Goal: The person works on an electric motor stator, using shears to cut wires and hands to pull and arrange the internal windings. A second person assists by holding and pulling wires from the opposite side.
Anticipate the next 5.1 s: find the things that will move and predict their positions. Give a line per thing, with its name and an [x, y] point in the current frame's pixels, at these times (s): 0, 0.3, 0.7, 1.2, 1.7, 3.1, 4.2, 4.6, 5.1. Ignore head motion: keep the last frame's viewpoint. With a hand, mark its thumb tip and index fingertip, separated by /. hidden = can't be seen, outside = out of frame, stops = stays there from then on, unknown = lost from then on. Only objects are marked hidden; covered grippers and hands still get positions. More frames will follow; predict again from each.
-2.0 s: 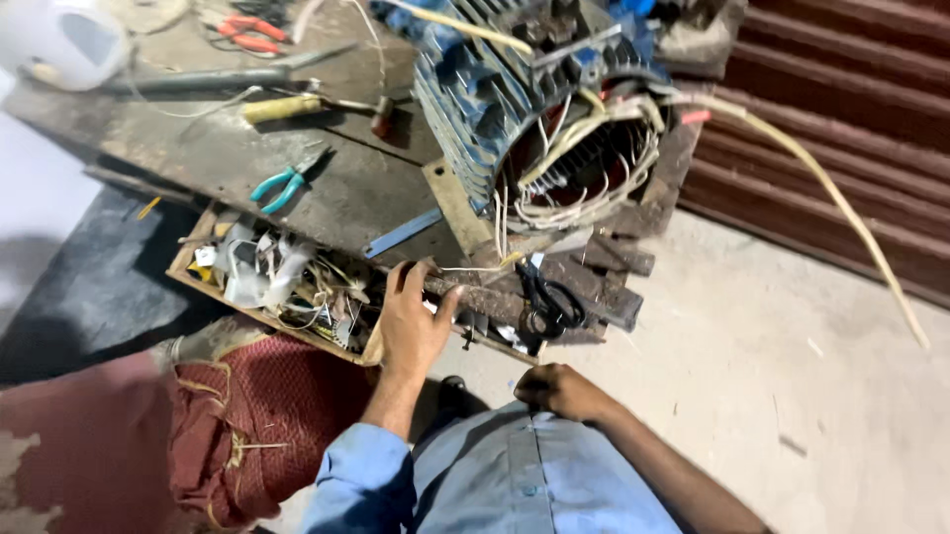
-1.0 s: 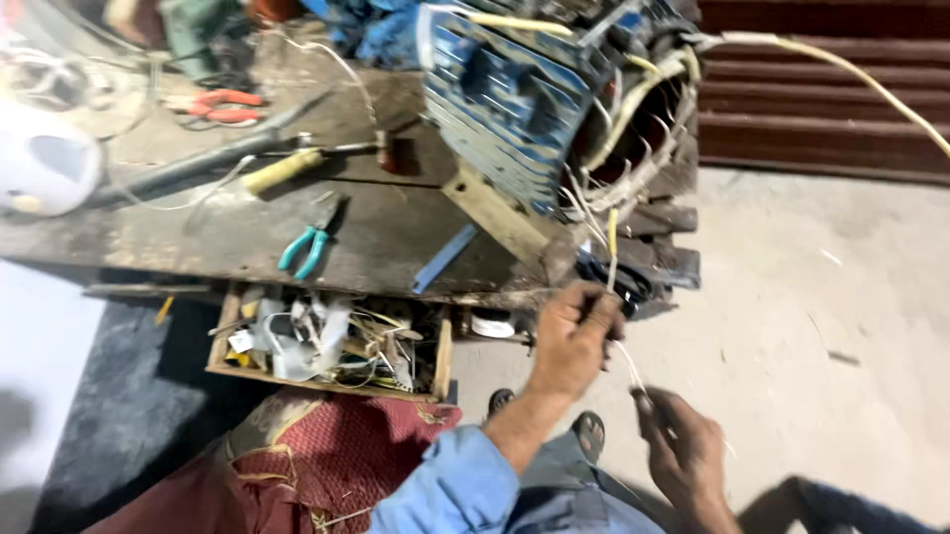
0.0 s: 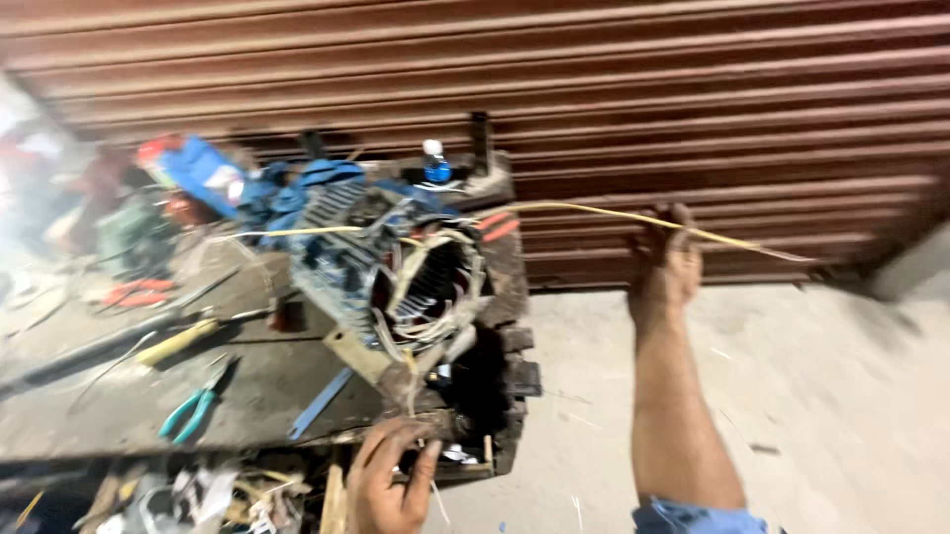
thin white lead wire: [422, 452] [415, 422] [416, 434] stops
long yellow-sleeved wire: [638, 218] [577, 258] [550, 302] [542, 317] [549, 312] [499, 359] [460, 366] [491, 332] [504, 294]
left hand: [432, 441]/[423, 428] [412, 392]/[405, 367] [395, 268]/[407, 271] [388, 260]/[380, 241] [345, 194]/[338, 148] [350, 213]/[398, 180] [361, 216]/[387, 182] [374, 211]/[383, 174] [377, 198]/[377, 172]
right hand: [685, 222]/[675, 206] [597, 250]/[571, 250] [470, 316]/[467, 304] [494, 323]/[488, 316] [519, 301]/[515, 299] [454, 324]/[446, 320] [390, 304]/[390, 274] [411, 281]/[410, 269] [476, 271]/[470, 258]

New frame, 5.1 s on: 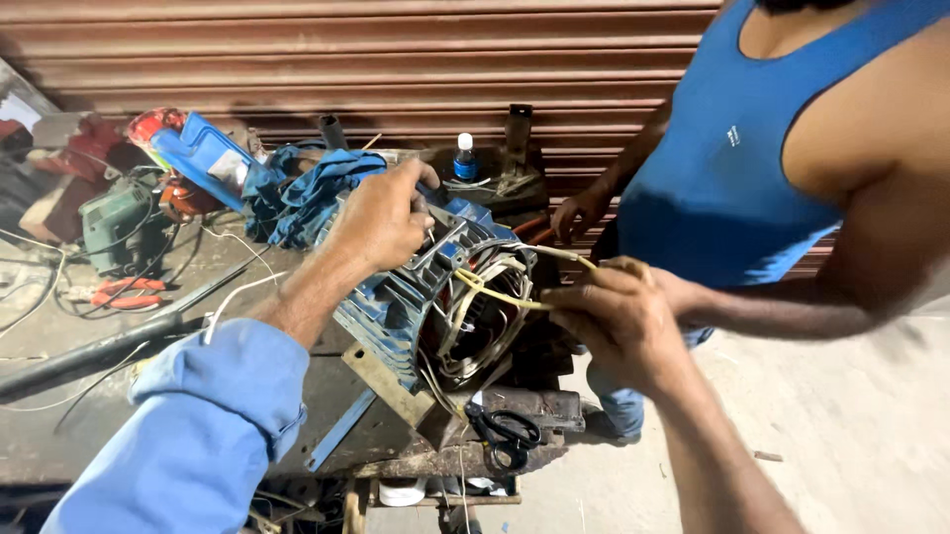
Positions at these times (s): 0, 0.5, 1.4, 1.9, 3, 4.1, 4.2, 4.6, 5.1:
long yellow-sleeved wire: [546, 307] [533, 292] [469, 276] [485, 317] [468, 285] [546, 257] [542, 265] [540, 284] [540, 306]
left hand: [429, 217]/[430, 186] [422, 209]/[411, 184] [409, 224]/[415, 223] [407, 208]/[412, 210] [395, 152]/[397, 160] [514, 273]/[502, 242] [517, 290]/[506, 256] [523, 286]/[494, 263] [527, 303]/[505, 279]
right hand: [557, 316]/[550, 299] [569, 311]/[558, 295] [482, 284]/[485, 278] [501, 340]/[491, 317] [487, 309]/[498, 294] [577, 277]/[580, 228] [577, 273]/[572, 231] [572, 301]/[561, 260] [575, 315]/[570, 268]

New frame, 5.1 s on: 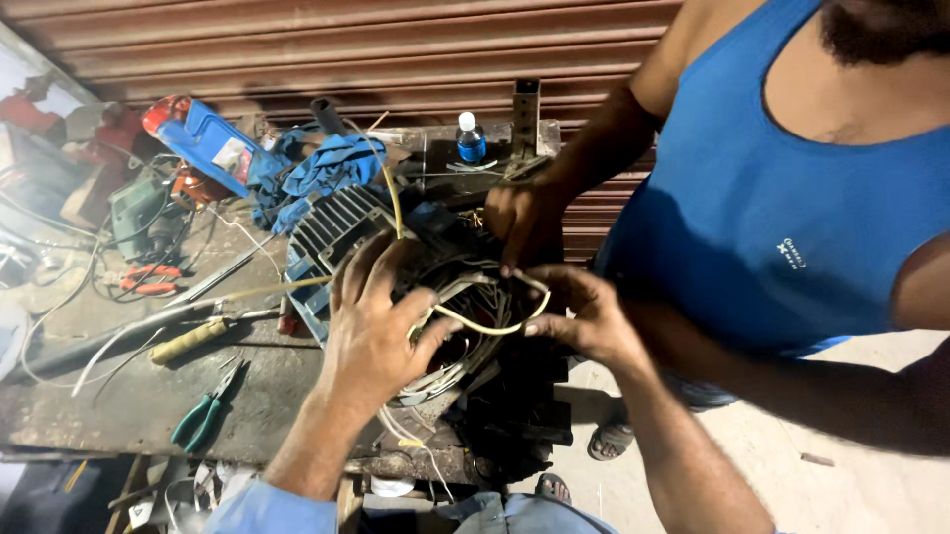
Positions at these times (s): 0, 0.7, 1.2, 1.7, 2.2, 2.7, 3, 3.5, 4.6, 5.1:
thin white lead wire: [439, 475] [439, 475] [439, 475] [439, 475] [439, 475] [391, 458] [409, 477] [414, 516] [486, 482] [483, 486]
long yellow-sleeved wire: [475, 326] [480, 354] [473, 351] [473, 347] [473, 352] [407, 363] stops
left hand: [459, 324]/[435, 298] [480, 375]/[451, 367] [469, 375]/[447, 376] [477, 358]/[454, 368] [481, 370]/[457, 364] [375, 449]/[344, 437] [400, 513]/[412, 500] outside outside outside
right hand: [529, 329]/[529, 276] [496, 282]/[492, 304] [492, 290]/[483, 308] [492, 299]/[476, 319] [500, 305]/[497, 315] [412, 386]/[399, 399] [426, 386]/[405, 422] [549, 379]/[539, 352] outside outside

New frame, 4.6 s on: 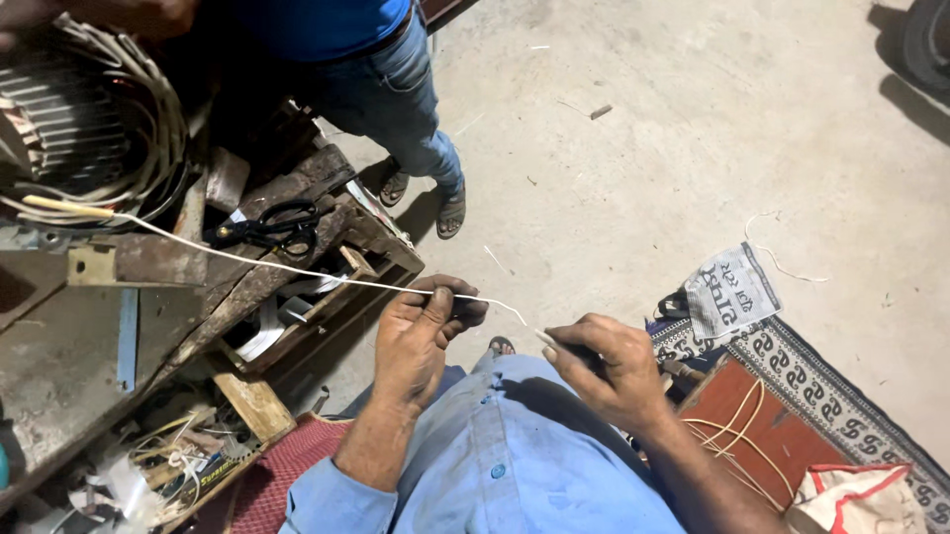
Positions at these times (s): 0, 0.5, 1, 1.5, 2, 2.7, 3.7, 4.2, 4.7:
thin white lead wire: [334, 277] [332, 285] [357, 298] [371, 302] [351, 284] [277, 282] [240, 225] [241, 227] [233, 192]
short pale insulation sleeve: [545, 340] [508, 308] [533, 320] [527, 328] [478, 306] [221, 260] [186, 259] [173, 253] [151, 260]
left hand: [444, 293]/[460, 289] [448, 297]/[462, 293] [459, 315]/[474, 314] [459, 330]/[470, 327] [459, 317]/[464, 307] [162, 271]/[194, 254] [106, 295]/[85, 261] [104, 282]/[84, 249] [121, 289]/[99, 248]
right hand: [553, 351]/[550, 337] [516, 322]/[516, 305] [542, 329]/[535, 323] [532, 331]/[532, 321] [492, 325]/[486, 314] [229, 272]/[220, 254] [217, 275]/[187, 253] [181, 262]/[187, 262] [174, 258]/[157, 248]

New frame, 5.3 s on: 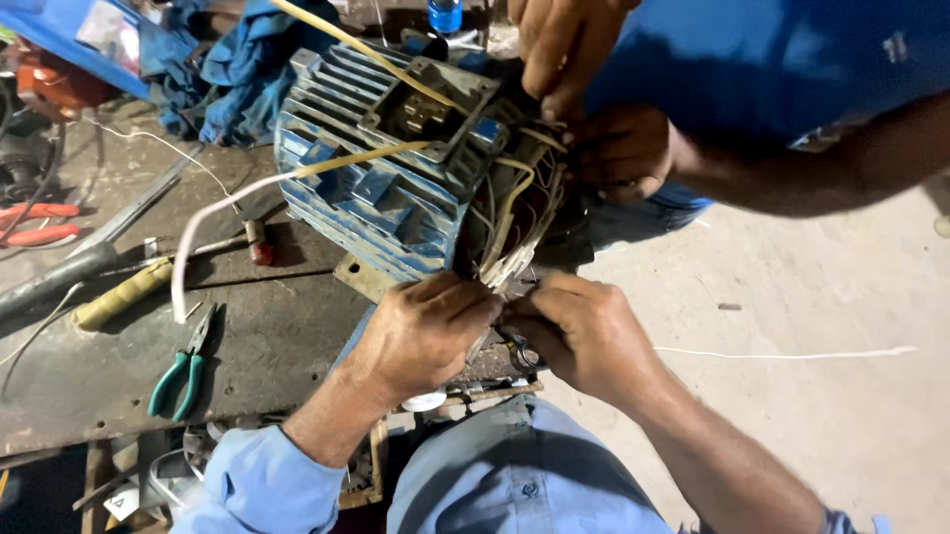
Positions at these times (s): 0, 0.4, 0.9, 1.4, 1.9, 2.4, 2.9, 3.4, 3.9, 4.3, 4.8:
thin white lead wire: [698, 353] [670, 379] [689, 386] [553, 366] [550, 358] [539, 333] [523, 323] [540, 333] [531, 324] [520, 322] [536, 344]
short pale insulation sleeve: [508, 309] [514, 316] [500, 312] [529, 350] [522, 340] [514, 318] [507, 312] [513, 316] [511, 315] [508, 315] [517, 325]
left hand: [476, 319]/[494, 299] [479, 322]/[487, 300] [467, 322]/[481, 305] [522, 344]/[517, 326] [517, 324]/[523, 317] [492, 299]/[504, 310] [494, 297]/[504, 312] [476, 288]/[502, 287] [481, 292]/[510, 293] stops
right hand: [525, 331]/[523, 313] [540, 343]/[541, 322] [519, 331]/[519, 315] [568, 383]/[567, 371] [565, 373]/[564, 364] [536, 333]/[533, 338] [521, 328]/[526, 332] [539, 346]/[539, 350] [521, 334]/[527, 316] [521, 326]/[532, 311] [516, 315]/[506, 319]

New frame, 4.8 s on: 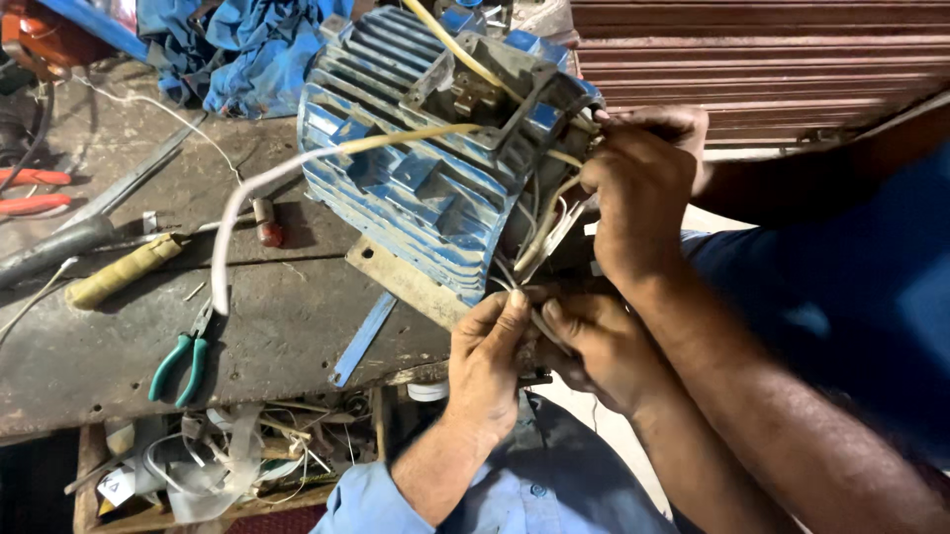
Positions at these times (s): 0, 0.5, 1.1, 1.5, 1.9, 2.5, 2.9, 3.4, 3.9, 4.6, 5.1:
thin white lead wire: [567, 350] [549, 315] [559, 336] [538, 317] [536, 302] [680, 418] [735, 432] [669, 382] [698, 402] [651, 401] [643, 433]
short pale insulation sleeve: [546, 329] [536, 309] [539, 323] [541, 326] [543, 330] [546, 334] [571, 325] hidden hidden hidden [537, 269]
left hand: [516, 295]/[542, 298] [516, 301]/[540, 301] [511, 301]/[535, 311] [523, 300]/[542, 310] [521, 300]/[534, 317] [518, 317]/[518, 311] [564, 326]/[564, 311] [630, 335]/[619, 343] [717, 416]/[717, 423] [685, 434]/[679, 446] [651, 455]/[654, 457]
right hand: [544, 319]/[532, 323] [577, 260]/[586, 249] [566, 188]/[579, 196] [588, 182]/[587, 185] [545, 299]/[531, 271] [756, 479]/[751, 458] outside [908, 515]/[909, 516] outside [659, 522]/[671, 489] outside

